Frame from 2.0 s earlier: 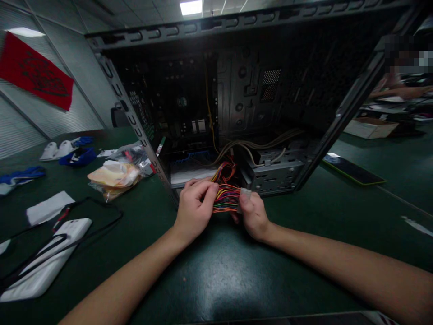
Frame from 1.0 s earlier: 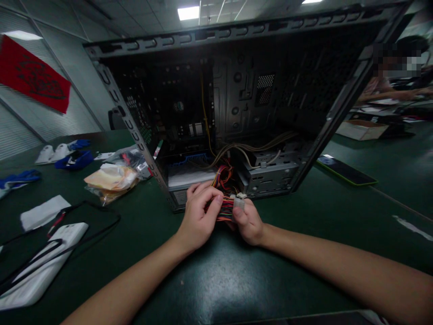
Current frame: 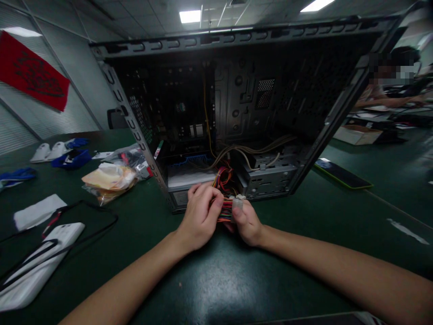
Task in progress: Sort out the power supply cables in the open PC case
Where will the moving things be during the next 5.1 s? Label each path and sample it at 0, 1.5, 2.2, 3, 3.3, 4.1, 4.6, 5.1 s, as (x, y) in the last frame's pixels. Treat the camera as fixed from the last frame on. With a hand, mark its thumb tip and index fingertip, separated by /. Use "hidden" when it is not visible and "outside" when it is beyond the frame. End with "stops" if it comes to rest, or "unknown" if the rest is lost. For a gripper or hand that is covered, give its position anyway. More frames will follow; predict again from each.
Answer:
left hand: (219, 198)/(223, 206) (221, 201)/(225, 205) (225, 203)/(227, 207) (220, 207)/(226, 208) (220, 208)/(225, 209) (222, 205)/(227, 209) (224, 204)/(224, 211) (226, 207)/(226, 212)
right hand: (232, 210)/(230, 229) (235, 201)/(230, 225) (236, 203)/(231, 227) (235, 207)/(231, 228) (234, 206)/(231, 229) (234, 206)/(230, 228) (236, 201)/(232, 226) (238, 198)/(233, 223)

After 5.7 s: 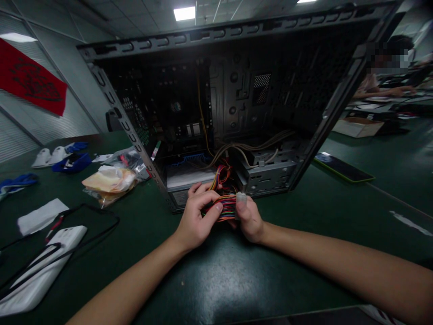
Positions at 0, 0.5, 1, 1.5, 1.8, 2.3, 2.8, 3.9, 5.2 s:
multicolored power cable bundle with white connector: (228, 204) (227, 203) (227, 205) (226, 205) (225, 204) (225, 203) (225, 202) (223, 203) (222, 233)
left hand: (222, 206)/(223, 211) (222, 203)/(220, 212) (222, 204)/(219, 213) (224, 213)/(225, 212) (225, 212)/(228, 211) (226, 211)/(228, 209) (227, 212)/(228, 215) (229, 212)/(229, 227) (220, 211)/(223, 211)
right hand: (236, 203)/(232, 224) (236, 202)/(234, 224) (234, 202)/(231, 223) (234, 199)/(232, 223) (235, 196)/(231, 221) (233, 196)/(229, 221) (233, 190)/(230, 221) (231, 193)/(225, 221) (224, 243)/(220, 194)

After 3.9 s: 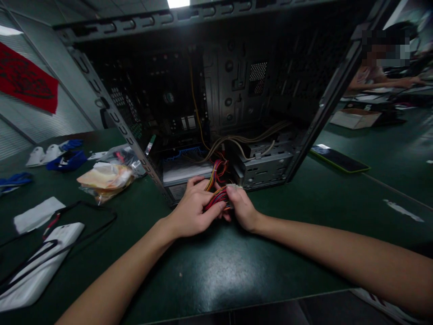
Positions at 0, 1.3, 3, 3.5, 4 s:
multicolored power cable bundle with white connector: (219, 196) (218, 224) (210, 198) (210, 181) (171, 134)
left hand: (224, 205)/(225, 219) (216, 203)/(219, 204) (199, 189)/(207, 201) (197, 188)/(216, 195) (227, 206)/(233, 220)
right hand: (227, 186)/(221, 214) (219, 235)/(215, 187) (213, 221)/(211, 207) (210, 188)/(208, 185) (170, 136)/(179, 140)

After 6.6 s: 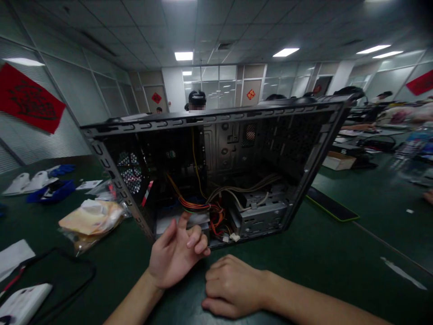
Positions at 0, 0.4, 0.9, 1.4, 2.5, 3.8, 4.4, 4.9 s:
multicolored power cable bundle with white connector: (189, 205) (180, 252) (216, 278) (214, 294) (227, 251) (213, 287) (227, 244) (226, 249)
left hand: (179, 220)/(189, 215) (189, 229)/(192, 255) (231, 270)/(228, 262) (229, 263)/(229, 265) outside/(257, 306) (228, 284)/(217, 271) (215, 255)/(215, 262) (215, 259)/(216, 261)
right hand: (204, 312)/(217, 300) (205, 311)/(216, 300) outside/(213, 301) (218, 302)/(222, 292) (211, 295)/(224, 295) (211, 294)/(213, 284) (222, 241)/(228, 269) (224, 241)/(229, 276)

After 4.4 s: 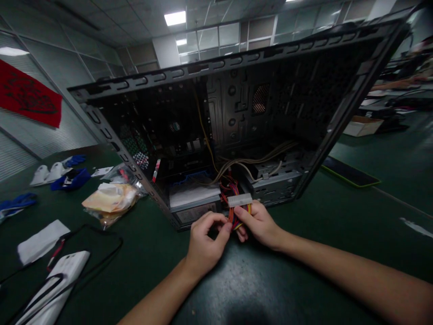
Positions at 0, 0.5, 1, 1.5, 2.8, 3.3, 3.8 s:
multicolored power cable bundle with white connector: (238, 212) (237, 217) (238, 216) (237, 217) (232, 218) (226, 213) (225, 213)
left hand: (227, 222)/(227, 229) (227, 226)/(229, 228) (230, 225)/(231, 226) (230, 223)/(232, 226) (229, 223)/(230, 226) (224, 216)/(227, 213) (226, 218)/(228, 212)
right hand: (233, 210)/(240, 234) (236, 210)/(241, 240) (236, 212)/(241, 238) (236, 215)/(242, 238) (234, 215)/(236, 234) (229, 218)/(234, 235) (228, 218)/(235, 233)

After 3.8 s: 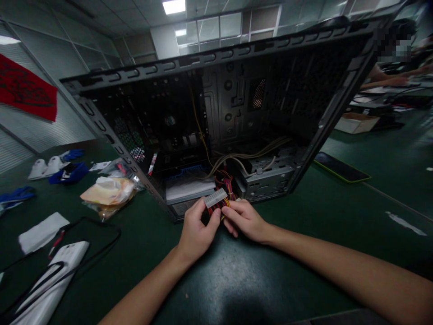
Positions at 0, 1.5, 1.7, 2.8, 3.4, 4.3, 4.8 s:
left hand: (219, 210)/(221, 204) (219, 209)/(222, 201) (218, 207)/(221, 203) (218, 209)/(223, 203) (216, 209)/(221, 201) (217, 209)/(221, 201) (220, 210)/(219, 213)
right hand: (221, 210)/(227, 225) (220, 209)/(227, 223) (219, 211)/(226, 225) (219, 212)/(222, 219) (219, 211)/(221, 214) (219, 212)/(222, 215) (219, 210)/(224, 218)

